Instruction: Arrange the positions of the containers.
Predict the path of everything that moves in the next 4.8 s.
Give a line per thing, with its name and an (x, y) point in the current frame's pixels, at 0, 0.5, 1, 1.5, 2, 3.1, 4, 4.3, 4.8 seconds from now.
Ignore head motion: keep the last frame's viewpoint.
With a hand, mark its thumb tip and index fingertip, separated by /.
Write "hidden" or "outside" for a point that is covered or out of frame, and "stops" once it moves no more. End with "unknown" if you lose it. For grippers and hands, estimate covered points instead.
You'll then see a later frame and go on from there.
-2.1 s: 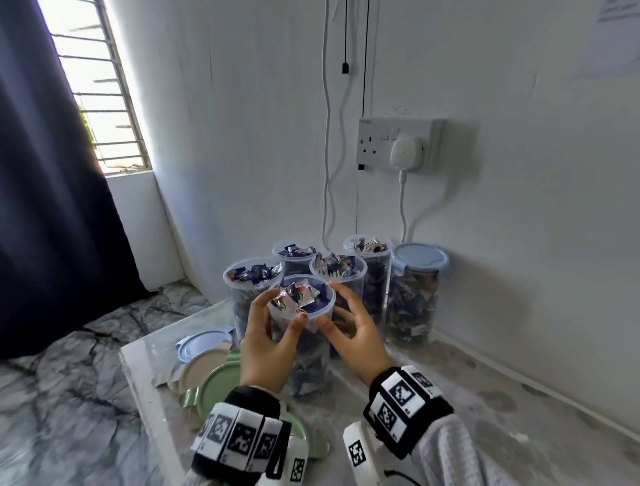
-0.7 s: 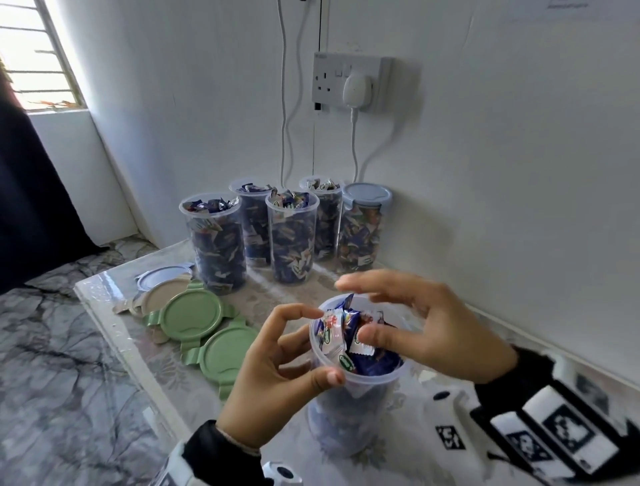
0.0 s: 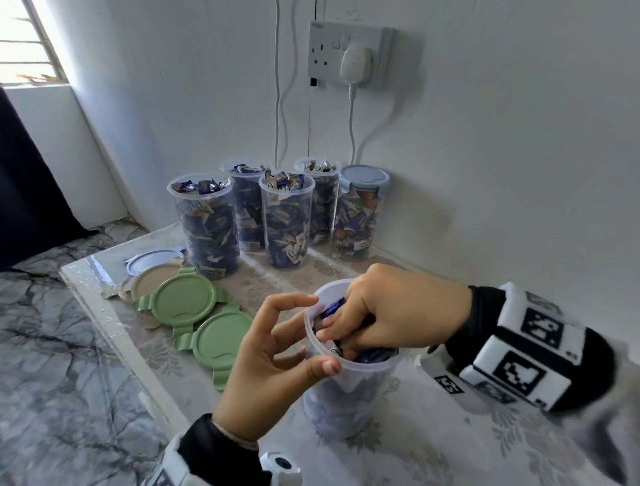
clear container of candies: (345, 371) (349, 369) (351, 376) (359, 381) (359, 385) (362, 392) (348, 381) (348, 378) (346, 374)
green clip lid: (222, 341) (222, 341) (222, 341) (222, 341) (239, 349) hidden hidden hidden hidden
left hand: (346, 377)/(323, 309) (345, 372)/(322, 310) (341, 365)/(321, 307) (263, 364)/(242, 308) (252, 363)/(239, 306) (393, 390)/(357, 238) (362, 396)/(325, 318) stops
right hand: (335, 350)/(310, 340) (366, 337)/(330, 317) (353, 347)/(332, 332) (408, 338)/(378, 275) (414, 348)/(387, 283) (421, 306)/(408, 238) (338, 376)/(312, 274) (334, 378)/(315, 271) (347, 389)/(307, 295)

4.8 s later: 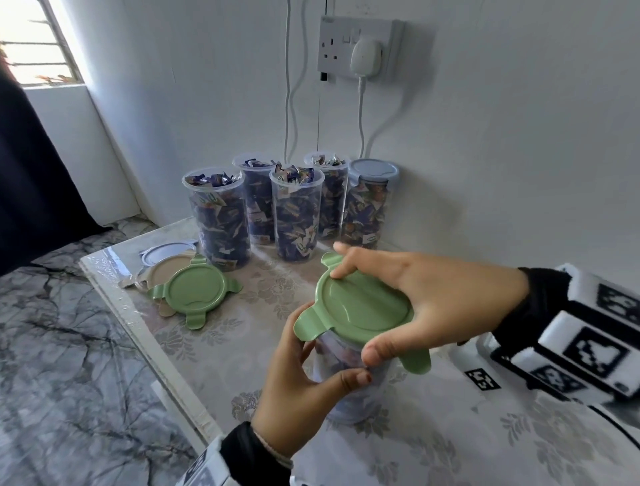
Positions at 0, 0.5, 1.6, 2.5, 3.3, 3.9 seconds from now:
clear container of candies: (356, 356) (352, 356) (375, 358) (392, 369) (396, 374) (406, 378)
green clip lid: (364, 303) (357, 302) (393, 303) (415, 314) (420, 324) (451, 327)
left hand: (371, 375)/(337, 306) (372, 371)/(333, 303) (387, 383)/(346, 303) (403, 401)/(357, 305) (405, 397)/(364, 309) (416, 402)/(371, 308)
right hand: (357, 366)/(318, 279) (384, 353)/(300, 280) (379, 306)/(332, 253) (357, 353)/(399, 285) (388, 352)/(342, 292) (428, 376)/(344, 283)

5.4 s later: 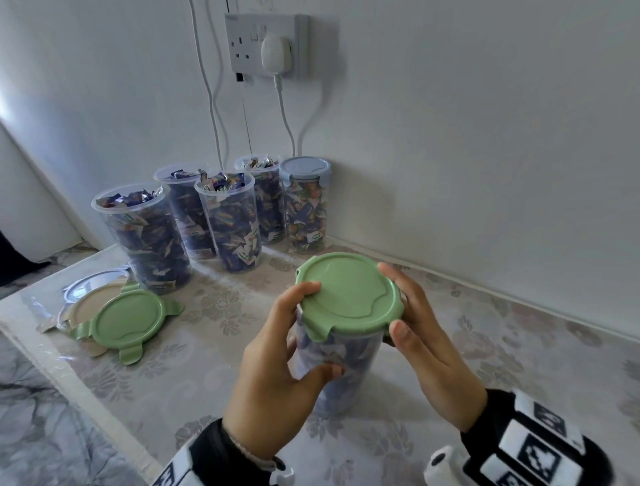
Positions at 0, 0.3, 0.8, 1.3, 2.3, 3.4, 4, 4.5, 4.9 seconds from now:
clear container of candies: (340, 349) (344, 281) (349, 225) (352, 219) (332, 208) stops
clear container of candies: (146, 240) (146, 240) (146, 240) (146, 240) (146, 240) (156, 238) (187, 289) (196, 293) (190, 292)
green clip lid: (347, 291) (349, 230) (355, 184) (356, 179) stops
left hand: (343, 371)/(325, 297) (352, 297)/(329, 231) (358, 229)/(340, 179) (358, 222)/(343, 174) (166, 226)/(142, 202) (103, 211)/(115, 182) (128, 269)/(162, 230) (124, 328)/(169, 278) (115, 345)/(170, 295)
right hand: (397, 320)/(380, 263) (386, 243)/(381, 211) (366, 187)/(370, 172) (370, 179)/(375, 167) (239, 221)/(237, 214) (133, 208)/(159, 185) (168, 269)/(209, 242) (197, 277)/(215, 247) (200, 275)/(209, 244)

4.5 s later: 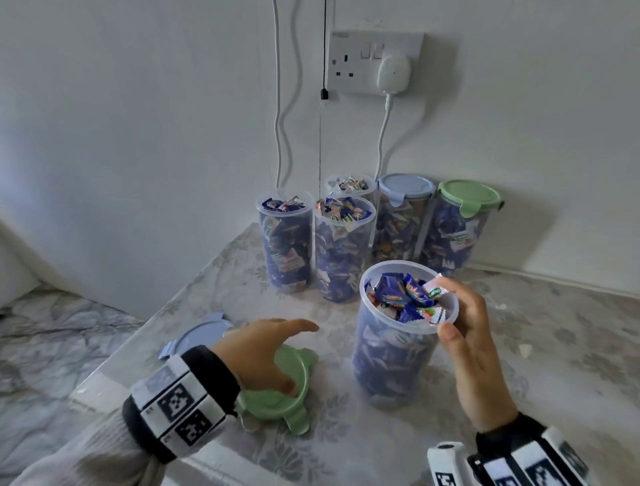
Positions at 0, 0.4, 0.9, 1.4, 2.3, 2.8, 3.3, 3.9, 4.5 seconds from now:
clear container of candies: (398, 338) (396, 338) (400, 337) (402, 349) (396, 345) (394, 346) (391, 343) (388, 342) (410, 355)
green clip lid: (275, 386) (284, 377) (355, 248) (423, 288) (410, 285) (404, 290) (401, 291) (398, 297) (422, 303)
left hand: (302, 391)/(323, 323) (276, 411)/(310, 340) (371, 280)/(371, 215) (439, 327)/(435, 254) (410, 357)/(377, 290) (409, 352)/(374, 290) (409, 356)/(374, 291) (405, 352)/(374, 290) (425, 375)/(390, 300)
right hand: (447, 323)/(436, 286) (439, 320)/(436, 284) (470, 333)/(458, 272) (535, 331)/(480, 277) (422, 330)/(368, 255) (395, 339)/(366, 256) (410, 343)/(343, 264) (444, 345)/(346, 294) (365, 305)/(444, 293)

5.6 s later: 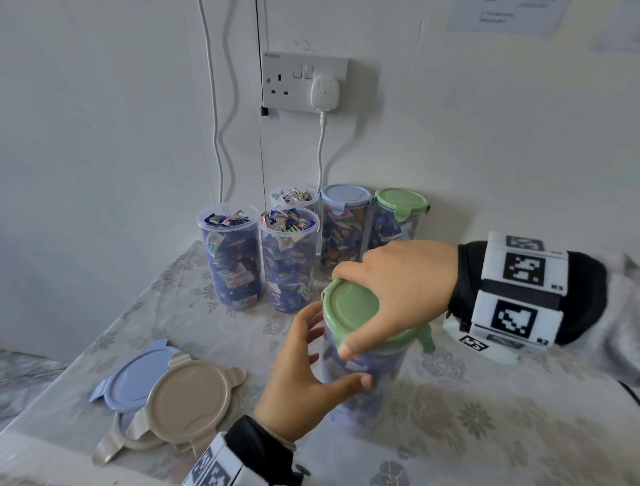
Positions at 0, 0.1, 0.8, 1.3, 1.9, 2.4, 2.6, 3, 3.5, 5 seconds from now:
clear container of candies: (364, 363) (370, 363) (366, 362) (383, 369) (381, 370) (387, 361) (393, 358) (455, 322) (471, 263) (451, 236)
green clip lid: (368, 311) (374, 311) (374, 313) (392, 316) (390, 320) (396, 313) (404, 311) (468, 274) (482, 227) (460, 205)
left hand: (373, 383)/(335, 304) (368, 381)/(332, 307) (368, 373)/(339, 310) (389, 392)/(352, 319) (385, 384)/(352, 319) (396, 383)/(358, 290) (411, 386)/(369, 291) (489, 334)/(432, 257) (486, 263)/(459, 215) (379, 243)/(389, 230)
right hand: (339, 358)/(343, 287) (326, 344)/(366, 288) (395, 354)/(321, 291) (347, 318)/(398, 295) (413, 368)/(337, 295) (466, 288)/(416, 247) (436, 356)/(421, 278) (489, 323)/(491, 256) (499, 256)/(506, 215) (438, 233)/(433, 230)

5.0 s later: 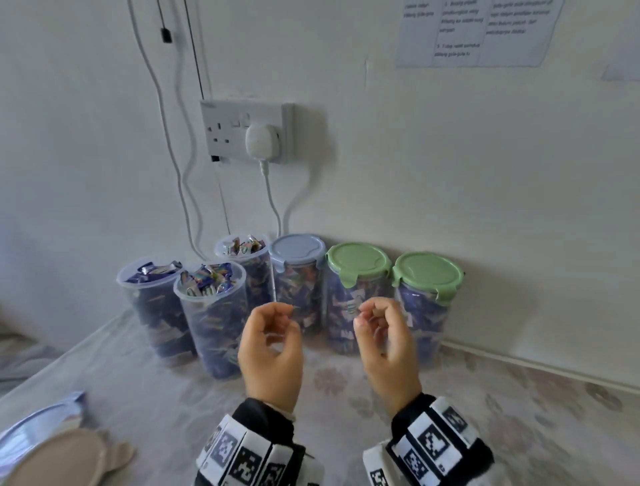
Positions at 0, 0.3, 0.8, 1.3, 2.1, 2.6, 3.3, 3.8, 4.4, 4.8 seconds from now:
clear container of candies: (217, 321) (217, 321) (218, 324) (173, 400) outside outside outside outside outside outside
beige clip lid: (60, 462) (60, 462) (60, 462) (60, 462) (60, 462) (60, 462) (60, 462) (56, 473) (85, 424) (94, 447)
left hand: (294, 321)/(292, 311) (211, 312)/(176, 289) (204, 320)/(177, 280) (143, 409)/(144, 334) outside/(69, 431) outside/(71, 424) outside/(56, 433) outside/(62, 423) outside/(75, 358) outside/(77, 354)
right hand: (358, 320)/(358, 314) (238, 295)/(245, 271) (214, 294)/(224, 267) (149, 393)/(173, 314) outside/(34, 447) (111, 484)/(82, 465) (68, 481)/(80, 424) outside/(163, 397) outside/(176, 403) (125, 464)/(155, 354)

